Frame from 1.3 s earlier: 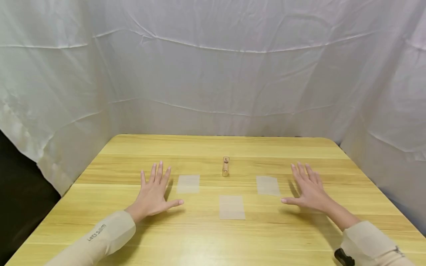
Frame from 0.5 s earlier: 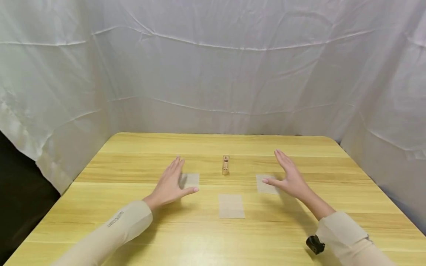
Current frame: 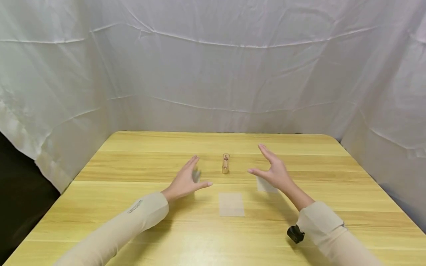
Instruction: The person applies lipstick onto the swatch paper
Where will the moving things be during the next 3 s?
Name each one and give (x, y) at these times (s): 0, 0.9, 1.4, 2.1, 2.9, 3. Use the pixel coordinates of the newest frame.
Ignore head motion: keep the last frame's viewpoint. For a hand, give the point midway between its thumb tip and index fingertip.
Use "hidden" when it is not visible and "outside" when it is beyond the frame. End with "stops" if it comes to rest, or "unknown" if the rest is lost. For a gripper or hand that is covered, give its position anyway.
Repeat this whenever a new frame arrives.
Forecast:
left hand: (206, 169) (221, 166) (224, 167) (229, 168) stops
right hand: (255, 157) (234, 152) (228, 152) (226, 156) (230, 154) (230, 153)

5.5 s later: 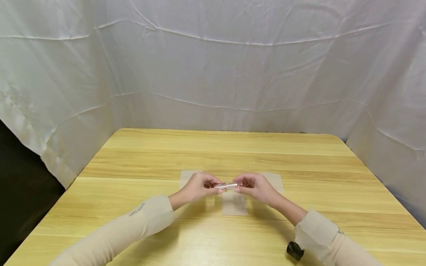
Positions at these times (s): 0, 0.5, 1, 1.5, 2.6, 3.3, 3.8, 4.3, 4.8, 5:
gold and red lipstick: (223, 187) (223, 190) (223, 190) (223, 188) (215, 181) stops
clear lipstick cap: (233, 185) (234, 189) (234, 188) (235, 186) (237, 179) (241, 166) (239, 162) stops
left hand: (224, 189) (223, 193) (223, 192) (222, 191) (213, 185) stops
right hand: (235, 186) (235, 191) (235, 190) (236, 188) (241, 180) (244, 168) (242, 165) stops

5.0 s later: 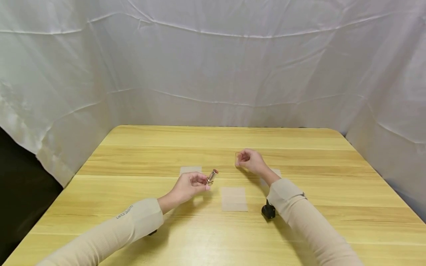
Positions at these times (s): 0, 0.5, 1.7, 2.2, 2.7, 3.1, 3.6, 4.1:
gold and red lipstick: (212, 177) (212, 177) (220, 172) (223, 173) stops
left hand: (210, 184) (212, 183) (221, 178) (224, 179) (225, 180) stops
right hand: (239, 161) (239, 161) (238, 157) (227, 166) (225, 169) stops

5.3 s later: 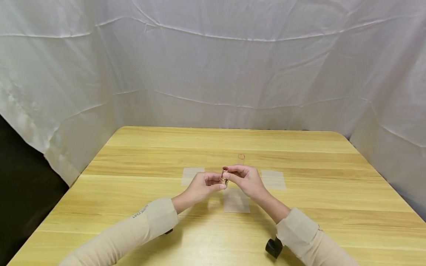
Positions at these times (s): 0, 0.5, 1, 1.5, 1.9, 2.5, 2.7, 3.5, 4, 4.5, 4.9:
gold and red lipstick: (225, 178) (225, 178) (224, 178) (225, 177) (225, 178) (224, 174) (223, 174) (215, 163) (188, 158) (176, 158) (176, 159)
left hand: (227, 183) (226, 183) (226, 183) (229, 183) (228, 183) (226, 182) (226, 182) (214, 172) (187, 166) (174, 164) (172, 164)
right hand: (224, 173) (225, 172) (224, 172) (225, 172) (226, 171) (224, 171) (223, 171) (224, 166) (222, 161) (205, 165) (198, 170)

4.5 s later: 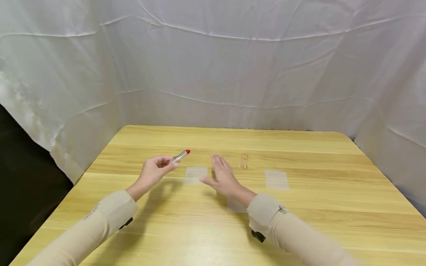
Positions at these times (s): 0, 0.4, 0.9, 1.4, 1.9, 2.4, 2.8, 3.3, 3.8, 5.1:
gold and red lipstick: (180, 157) (179, 158) (181, 161) (183, 164) (181, 164) (181, 165) (185, 165) (185, 165) (188, 167) (187, 170)
left hand: (178, 163) (175, 164) (177, 166) (180, 168) (179, 168) (181, 166) (186, 166) (187, 166) (189, 167) (188, 172)
right hand: (208, 165) (201, 169) (199, 173) stops

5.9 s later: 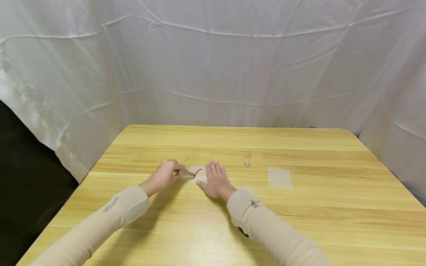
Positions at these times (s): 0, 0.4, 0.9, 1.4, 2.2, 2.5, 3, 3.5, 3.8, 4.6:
gold and red lipstick: (184, 173) (183, 175) (181, 176) (180, 174) (179, 169) (182, 167) (189, 160) (192, 162) (194, 165) (207, 178)
left hand: (186, 175) (184, 177) (182, 179) (181, 177) (181, 170) (183, 169) (188, 162) (191, 164) (193, 167) (206, 180)

